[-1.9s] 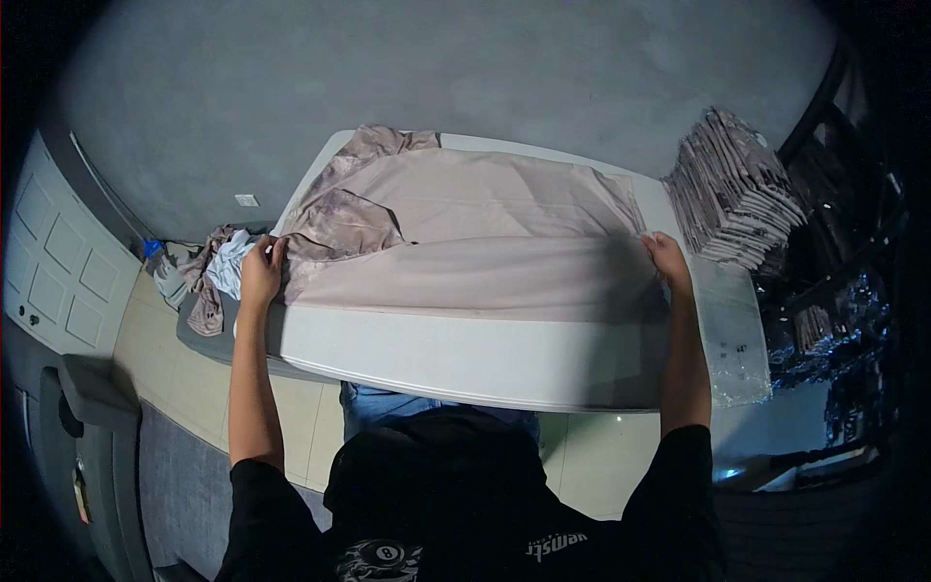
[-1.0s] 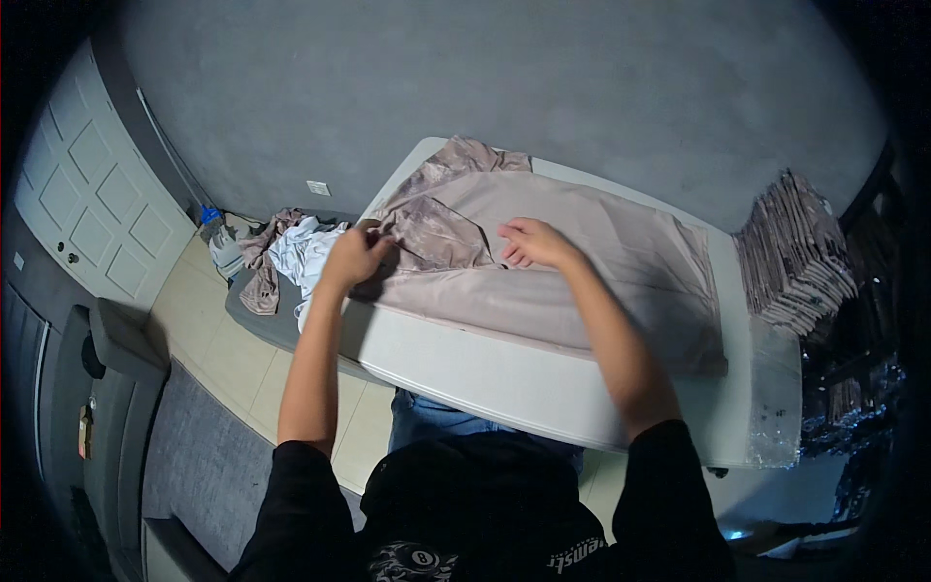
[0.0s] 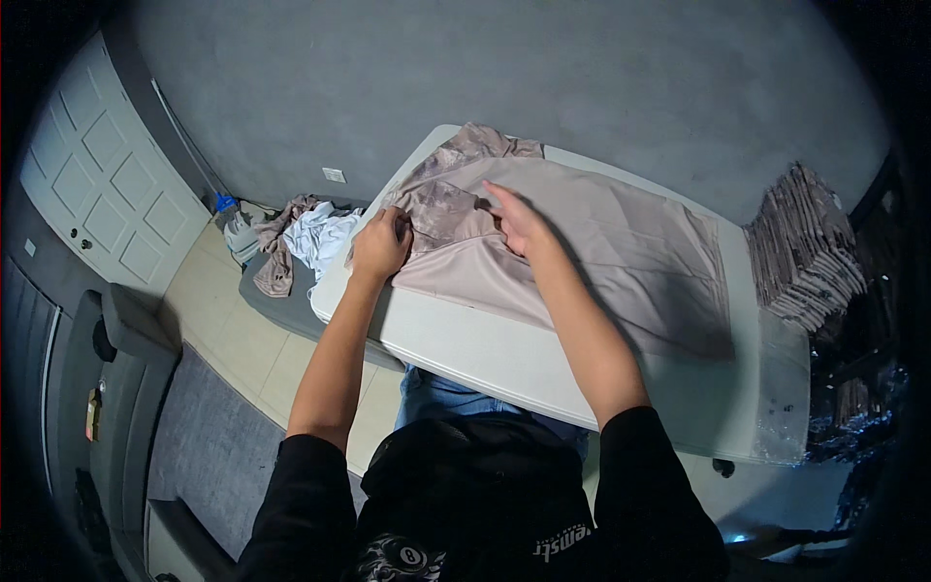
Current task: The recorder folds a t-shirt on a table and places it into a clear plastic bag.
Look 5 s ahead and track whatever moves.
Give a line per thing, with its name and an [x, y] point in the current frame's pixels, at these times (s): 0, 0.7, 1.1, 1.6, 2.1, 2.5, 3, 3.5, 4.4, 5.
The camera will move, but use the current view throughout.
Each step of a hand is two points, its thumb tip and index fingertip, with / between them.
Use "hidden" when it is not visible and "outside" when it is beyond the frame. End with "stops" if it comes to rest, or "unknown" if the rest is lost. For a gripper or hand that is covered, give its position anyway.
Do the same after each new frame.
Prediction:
left hand: [407, 229]/[402, 217] [455, 188]/[438, 190] [428, 195]/[422, 182] [408, 224]/[402, 215] [409, 211]/[408, 204] [375, 235]/[366, 223] [375, 220]/[374, 218] [409, 221]/[404, 208] [311, 220]/[317, 210] [350, 260]/[340, 260]
right hand: [482, 185]/[490, 189] [604, 260]/[608, 246] [713, 314]/[718, 306] [724, 303]/[723, 308] [729, 321]/[728, 321] [733, 331]/[734, 334] [737, 326]/[737, 333] [722, 316]/[734, 308] [729, 332]/[740, 322] [726, 332]/[738, 325]

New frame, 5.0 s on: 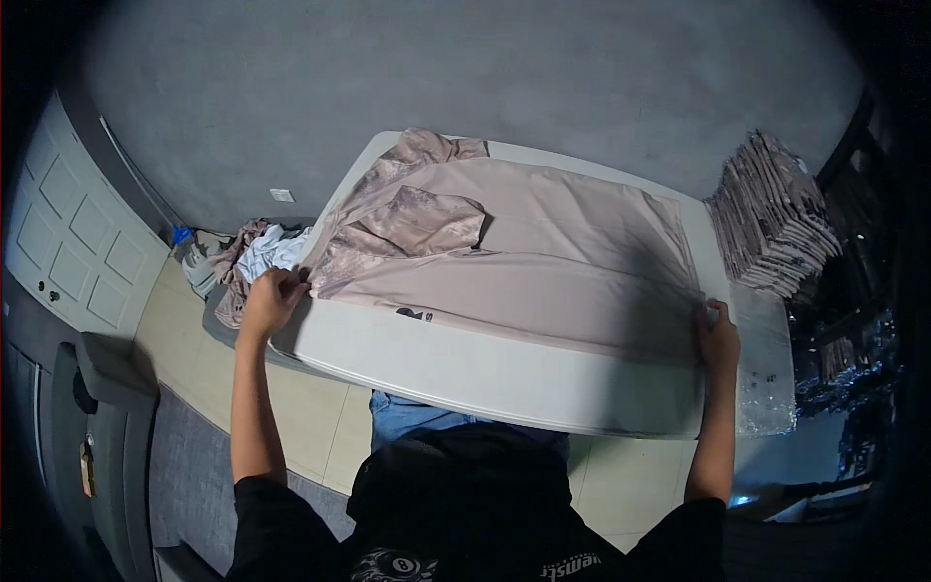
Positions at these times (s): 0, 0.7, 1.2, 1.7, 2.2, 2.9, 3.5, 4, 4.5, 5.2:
beige printed t-shirt: [509, 250] [512, 250] [502, 247] [504, 244] [502, 243] [509, 254] [508, 252] [507, 257] [486, 240] [499, 239]
left hand: [304, 285]/[294, 285] [411, 174]/[414, 160] [403, 197]/[431, 178] [425, 187]/[417, 198] [423, 214]/[444, 202] [415, 178]/[421, 170] [411, 195]/[402, 192] [445, 184]/[444, 164] [378, 214]/[385, 204] [358, 227]/[355, 210]
right hand: [701, 314]/[713, 304] [472, 197]/[497, 182] [492, 205]/[485, 165] [476, 229]/[476, 217] [477, 210]/[473, 200] [486, 208]/[498, 202] [479, 214]/[498, 219] [482, 222]/[490, 199] [479, 236]/[466, 205] [480, 259]/[486, 244]

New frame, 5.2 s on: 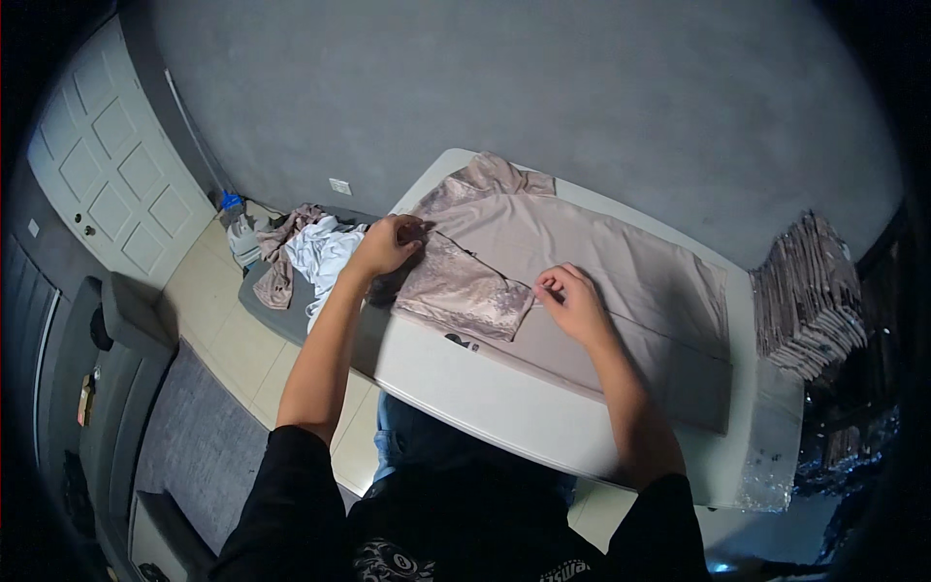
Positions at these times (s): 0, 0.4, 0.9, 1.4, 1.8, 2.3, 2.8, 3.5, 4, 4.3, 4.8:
beige printed t-shirt: [553, 284] [550, 285] [545, 286] [544, 285] [548, 294] [549, 309] [550, 307] [555, 293] [558, 317] [575, 327] [588, 330]
left hand: [420, 245]/[419, 227] [450, 305]/[443, 265] [437, 273]/[435, 240] [435, 275]/[427, 239] [427, 198]/[419, 183] [479, 171]/[473, 170] [487, 154]/[487, 141] [434, 202]/[438, 192] [426, 208]/[409, 216] [415, 199]/[407, 202] [489, 258]/[487, 240]
right hand: [532, 300]/[540, 286] [510, 335]/[514, 290] [530, 295]/[538, 296] [525, 302]/[536, 295] [697, 288]/[707, 266] [712, 290]/[714, 284] [708, 287]/[711, 278] [738, 322]/[747, 316] [724, 370]/[725, 361] [729, 372]/[731, 363] [722, 390]/[723, 376]

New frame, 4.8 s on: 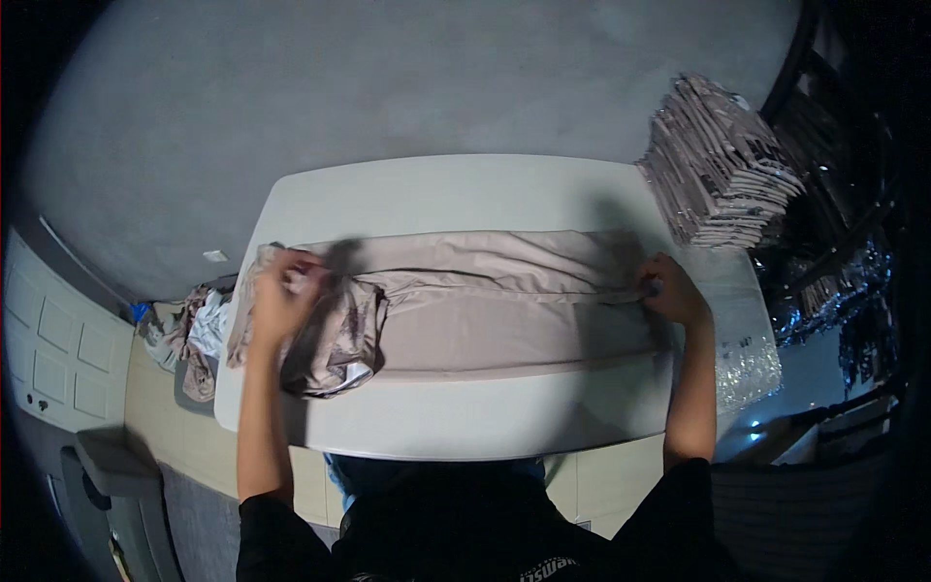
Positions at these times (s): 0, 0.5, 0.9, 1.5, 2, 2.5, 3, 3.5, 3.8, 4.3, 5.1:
beige printed t-shirt: [451, 306] [431, 306] [434, 307] [445, 306] [463, 297] [461, 300] [435, 306] [443, 302] [444, 302] [423, 303] [418, 302]
left hand: [317, 281]/[308, 264] [361, 292]/[354, 281] [361, 328]/[360, 309] [386, 325]/[379, 319] [495, 317]/[494, 295] [543, 316]/[536, 304] [265, 258]/[268, 237] [266, 249]/[268, 245] [250, 252]/[254, 245] [355, 364]/[344, 349] [292, 383]/[290, 371]
right hand: [644, 296]/[638, 281] [649, 270]/[649, 264] [649, 289]/[646, 280] [628, 302]/[623, 289] [616, 244]/[626, 227] [621, 256]/[629, 233] [630, 235]/[633, 216] [647, 238]/[656, 248] [646, 250]/[648, 241] [581, 305]/[582, 286] [383, 371]/[367, 364]

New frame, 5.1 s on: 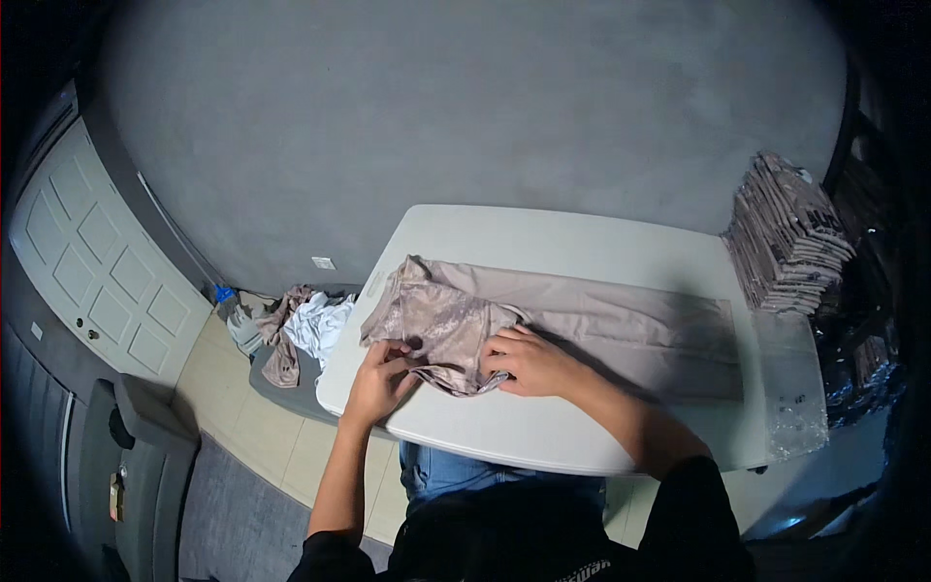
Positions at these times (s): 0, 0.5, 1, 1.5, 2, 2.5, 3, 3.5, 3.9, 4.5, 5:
beige printed t-shirt: [545, 327] [549, 324] [542, 327] [586, 330] [619, 329] [613, 333] [580, 338] [555, 333] [537, 323] [501, 329] [500, 326]
left hand: [414, 377]/[416, 366] [438, 280]/[440, 264] [434, 289]/[435, 273] [584, 362]/[588, 349] [611, 347]/[608, 340] [601, 348]/[600, 340] [720, 404]/[718, 385] [727, 404]/[732, 383] [659, 350]/[663, 341] [563, 377]/[555, 357] [542, 378]/[537, 372]
right hand: [503, 381]/[492, 372] [505, 302]/[516, 290] [522, 306]/[530, 279] [698, 310]/[700, 294] [709, 363]/[708, 354] [705, 346]/[711, 328] [712, 309]/[719, 298] [717, 302]/[714, 288] [656, 240]/[652, 240] [579, 281]/[578, 275] [563, 283]/[564, 278]

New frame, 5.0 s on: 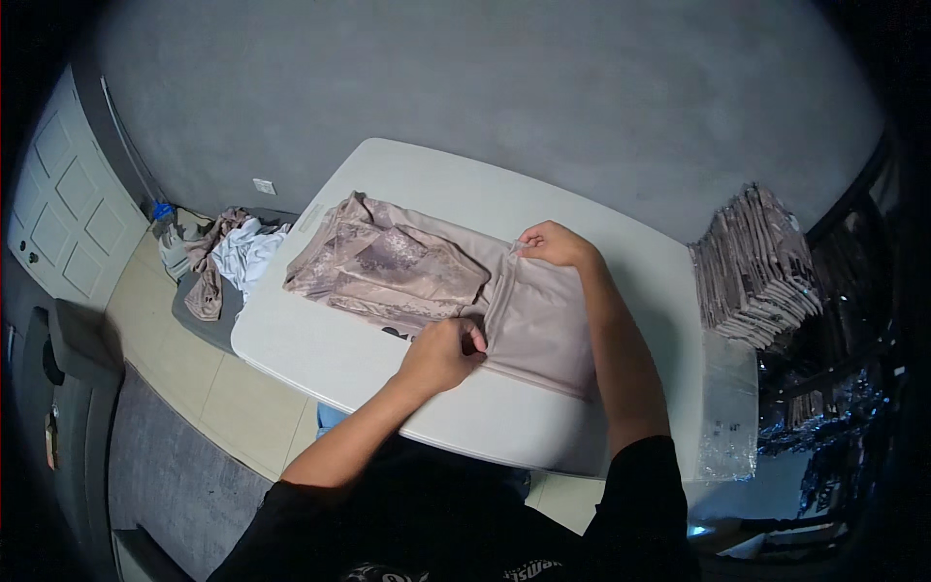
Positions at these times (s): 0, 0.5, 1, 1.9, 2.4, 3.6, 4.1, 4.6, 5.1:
beige printed t-shirt: [444, 291] [427, 278] [416, 273] [542, 312] [537, 315] [546, 330] [541, 319] [537, 322] [547, 323]
left hand: [480, 356]/[476, 349] [391, 329]/[387, 325] [336, 274]/[320, 253] [568, 387]/[569, 372] [585, 401]/[589, 386] [489, 248]/[474, 242] [446, 299]/[434, 312] [486, 300]/[464, 303] [478, 339]/[461, 332]
right hand: [517, 255]/[518, 249] [485, 242]/[486, 224] [366, 228]/[351, 205] [599, 280]/[598, 271] [583, 296]/[587, 279] [592, 338]/[611, 314] [566, 258]/[567, 229] [589, 316]/[590, 332] [579, 348]/[603, 327]

